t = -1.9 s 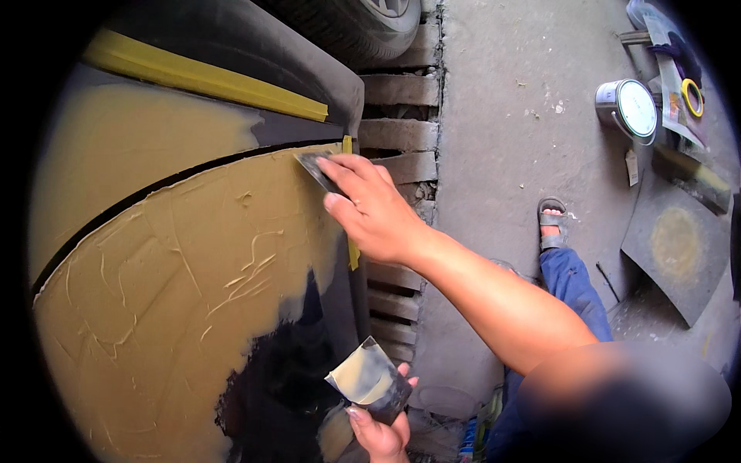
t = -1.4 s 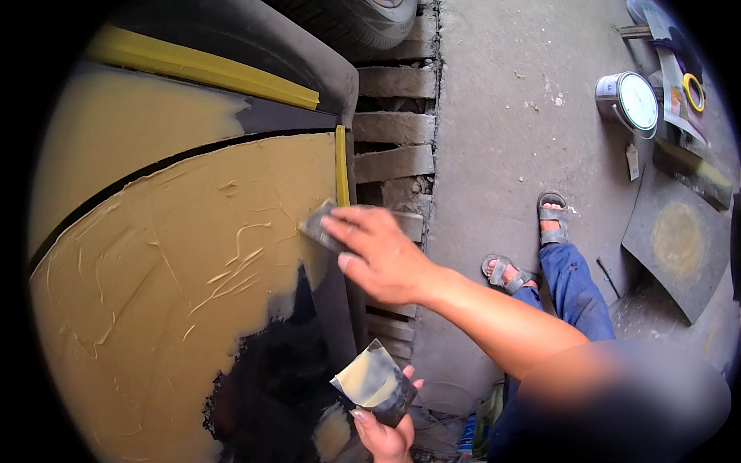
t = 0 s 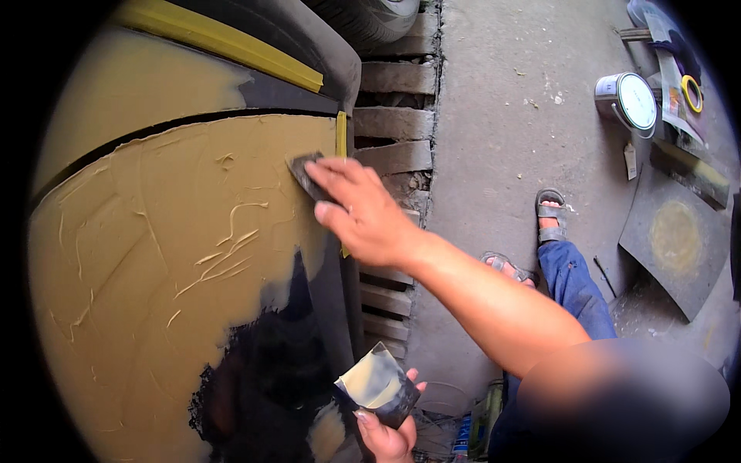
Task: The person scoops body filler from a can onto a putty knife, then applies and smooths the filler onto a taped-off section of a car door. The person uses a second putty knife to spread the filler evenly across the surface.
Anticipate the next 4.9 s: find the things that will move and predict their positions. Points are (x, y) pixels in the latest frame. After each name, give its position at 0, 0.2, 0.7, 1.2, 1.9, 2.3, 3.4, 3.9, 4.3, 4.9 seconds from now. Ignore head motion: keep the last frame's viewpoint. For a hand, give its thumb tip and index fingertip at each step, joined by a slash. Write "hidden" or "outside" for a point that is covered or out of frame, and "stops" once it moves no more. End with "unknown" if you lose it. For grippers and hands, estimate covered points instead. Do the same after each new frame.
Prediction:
small gray metal putty spreader: (310, 177) (319, 233) (302, 189) (293, 138) (319, 192) (326, 170) (333, 229) (328, 249) (316, 262) (469, 297)
dark putty spreader with beige filler: (379, 385) (379, 384) (378, 388) (379, 388) (378, 385) (378, 383) (371, 385) (361, 392) (361, 400) (347, 412)
left hand: (354, 413)/(365, 369) (353, 412)/(365, 367) (351, 415)/(365, 371) (355, 415)/(366, 371) (353, 413)/(365, 367) (353, 409)/(365, 365) (343, 412)/(355, 368) (329, 416)/(348, 373) (325, 416)/(352, 376) (295, 429)/(353, 378)
right hand: (325, 211)/(316, 168) (336, 263)/(325, 222) (324, 227)/(309, 184) (310, 181)/(304, 134) (335, 215)/(328, 174) (337, 196)/(332, 160) (347, 257)/(337, 217) (344, 276)/(334, 236) (328, 295)/(320, 253) (504, 366)/(462, 328)

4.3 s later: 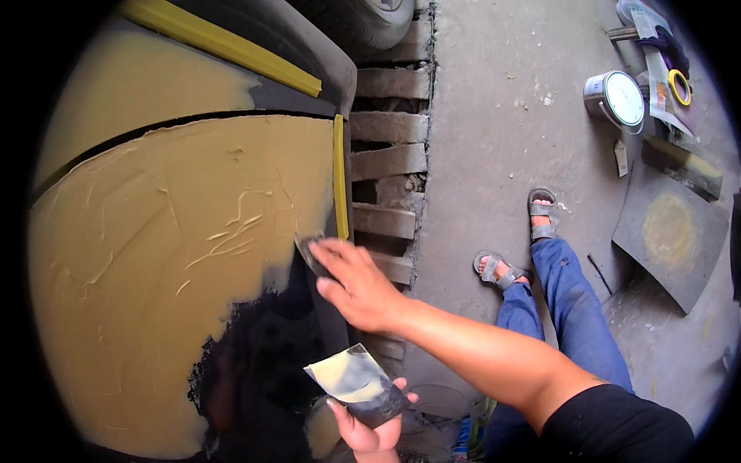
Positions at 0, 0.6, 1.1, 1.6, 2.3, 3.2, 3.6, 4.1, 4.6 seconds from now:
small gray metal putty spreader: (315, 256) (455, 342) outside hidden hidden hidden (682, 158) (643, 107) (637, 101)
dark putty spreader with beige filler: (357, 387) (330, 421) outside outside hidden hidden (691, 104) (614, 97) (594, 93)
left hand: (321, 402)/(348, 364) (291, 407)/(346, 356) outside outside unknown
right hand: (325, 284)/(318, 245) (485, 338)/(445, 303) outside/(460, 424) unknown

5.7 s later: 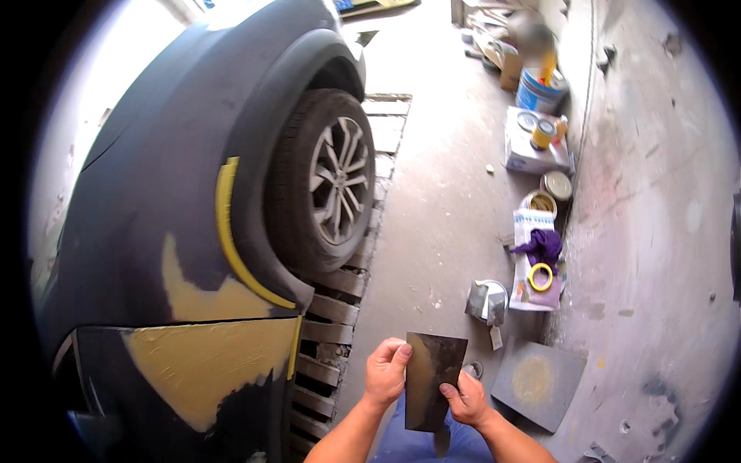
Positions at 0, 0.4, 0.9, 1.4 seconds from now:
long dark filler-stained scraper blade: (433, 381) (340, 360) (301, 301) (342, 219)
left hand: (404, 348)/(407, 351) (322, 368)/(321, 362) (318, 405)/(318, 395) (334, 428)/(342, 431)
right hand: (442, 387)/(441, 375) (350, 371)/(357, 367) (287, 264)/(303, 280) (330, 199)/(327, 208)

